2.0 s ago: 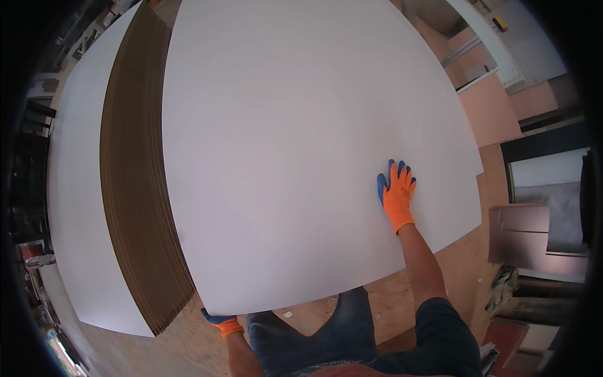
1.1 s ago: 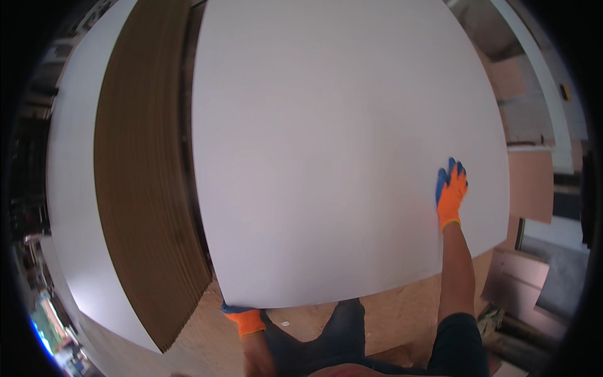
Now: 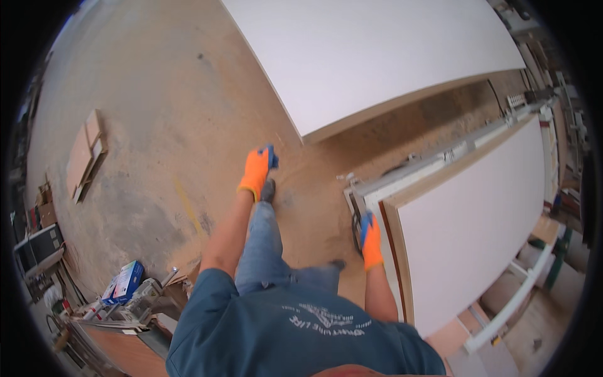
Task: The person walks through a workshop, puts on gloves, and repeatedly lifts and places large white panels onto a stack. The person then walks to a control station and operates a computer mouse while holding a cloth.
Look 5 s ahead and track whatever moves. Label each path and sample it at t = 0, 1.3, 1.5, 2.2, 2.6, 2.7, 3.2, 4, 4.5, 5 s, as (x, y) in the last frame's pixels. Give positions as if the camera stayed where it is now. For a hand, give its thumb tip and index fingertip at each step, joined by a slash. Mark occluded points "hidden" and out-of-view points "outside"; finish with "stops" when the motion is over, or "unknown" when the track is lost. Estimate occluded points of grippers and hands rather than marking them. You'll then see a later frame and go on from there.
large white panel: (367, 47) (392, 36) (407, 95) (399, 226) (367, 224) (376, 231) (430, 282) (486, 268) (500, 238) (473, 232)
left hand: (271, 148)/(273, 154) (265, 201)/(270, 207) (239, 165)/(246, 172) (191, 203)/(201, 199) (177, 204)/(187, 202) (186, 203)/(196, 201) (281, 202)/(290, 200) (371, 210)/(372, 202) (379, 192)/(384, 195) (324, 206)/(324, 202)
right hand: (368, 223)/(371, 213) (370, 157)/(363, 151) (418, 229)/(414, 221) (358, 324)/(355, 321) (312, 345)/(310, 341) (317, 345)/(315, 341) (368, 347)/(366, 344) (425, 289)/(436, 290) (442, 282)/(450, 282) (437, 255)/(436, 254)

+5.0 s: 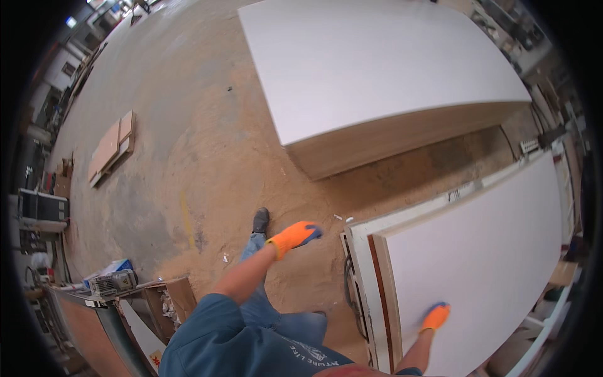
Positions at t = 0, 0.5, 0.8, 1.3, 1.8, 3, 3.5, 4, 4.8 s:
large white panel: (481, 259) outside hidden hidden hidden hidden hidden hidden hidden
left hand: (313, 231)/(315, 229) (93, 126)/(97, 117) (98, 37)/(107, 29) (132, 5)/outside outside outside outside outside outside
right hand: (441, 305)/(440, 305) (303, 150)/(304, 139) (299, 116)/(301, 113) (212, 5)/(212, 9) outside outside outside outside outside

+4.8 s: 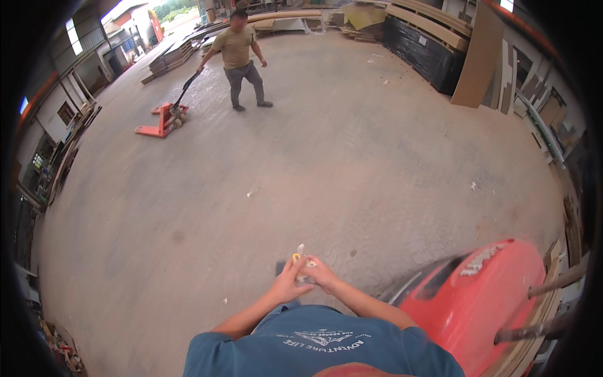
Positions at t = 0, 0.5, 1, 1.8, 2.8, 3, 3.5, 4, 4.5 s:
white work gloves with yellow cuffs: (301, 262) (351, 175) (389, 114) hidden (535, 170) (548, 194) (568, 202) (570, 205) (574, 224)
left hand: (313, 285)/(309, 261) (353, 167)/(350, 169) (338, 102)/(338, 101) (494, 111)/(491, 108) (543, 171)/(543, 171) (543, 173)/(542, 173) (567, 199)/(567, 200) (569, 203)/(569, 205) (574, 219)/(574, 220)
right hand: (304, 271)/(304, 261) (344, 179)/(349, 175) (393, 107)/(399, 105) (483, 208)/(483, 213) (521, 220)/(521, 222) (545, 196)/(546, 198) (568, 202)/(569, 206) (571, 211)/(571, 210) (575, 224)/(574, 224)

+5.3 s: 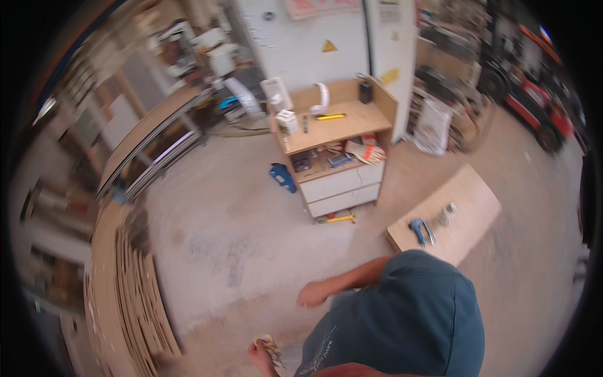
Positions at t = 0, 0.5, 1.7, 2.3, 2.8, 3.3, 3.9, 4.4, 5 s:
white work gloves with yellow cuffs: (270, 351) hidden (213, 98) (220, 97) (221, 97) (223, 97) stops
blue computer mouse: (228, 102) (228, 102) (237, 103) (239, 104) (237, 103) (240, 104) (239, 103) (245, 104) (248, 105)
left hand: (260, 341)/(264, 341) (201, 220)/(203, 224) (214, 96)/(213, 96) (221, 90)/(224, 92) stops
right hand: (309, 307)/(306, 306) (240, 211)/(237, 209) (237, 105)/(243, 97) (238, 107)/(243, 100) (237, 105)/(242, 100) (239, 105)/(245, 99) (239, 105)/(243, 100) (244, 106)/(249, 100) (246, 106)/(252, 100)

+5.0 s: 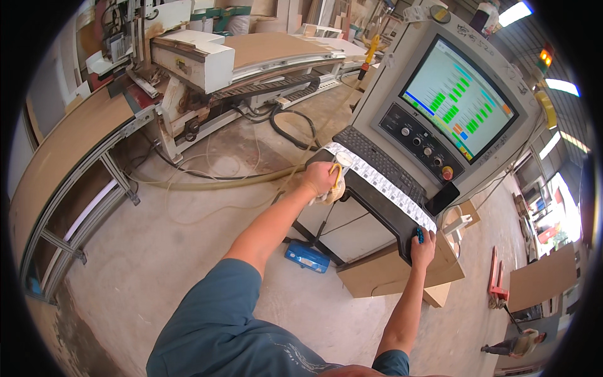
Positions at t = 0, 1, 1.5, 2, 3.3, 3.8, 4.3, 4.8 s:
white work gloves with yellow cuffs: (334, 184) (289, 140) (335, 193) (335, 194) (328, 197) stops
left hand: (338, 168)/(334, 172) (282, 113)/(290, 103) (341, 176)/(343, 176) (340, 175)/(341, 175) (334, 173)/(335, 175) stops

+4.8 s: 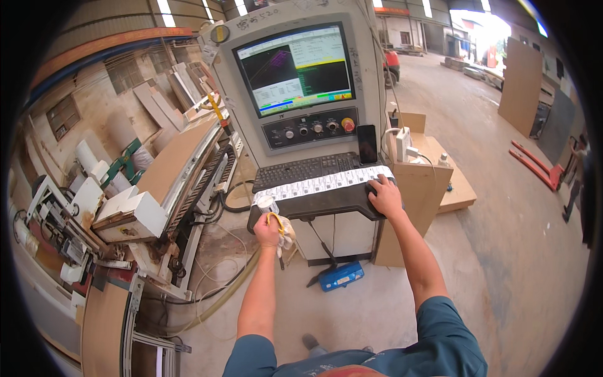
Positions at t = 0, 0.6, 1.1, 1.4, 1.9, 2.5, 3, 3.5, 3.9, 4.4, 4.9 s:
white work gloves with yellow cuffs: (285, 233) (282, 234) (283, 235) (278, 236) (359, 318) (344, 297) (295, 330) (270, 349) (286, 331) (290, 366) (282, 369)
blue computer mouse: (372, 188) (372, 190) (372, 190) (372, 188) (382, 198) stops
left hand: (272, 215)/(274, 216) (270, 215)/(272, 218) (269, 215)/(272, 218) (267, 216)/(270, 219) (369, 305)/(368, 303) (345, 313)/(340, 313) (298, 349)/(298, 352) (281, 359)/(282, 362) (294, 354)/(294, 357) (286, 344)/(290, 352) (272, 361)/(284, 355)
right hand: (372, 193)/(372, 183) (372, 195)/(372, 184) (372, 195)/(371, 184) (370, 193)/(373, 175) (370, 305)/(367, 305) (350, 293)/(349, 290) (297, 324)/(289, 323) (260, 336)/(257, 342) (274, 322)/(278, 324) (301, 328)/(296, 332) (298, 354)/(296, 351)

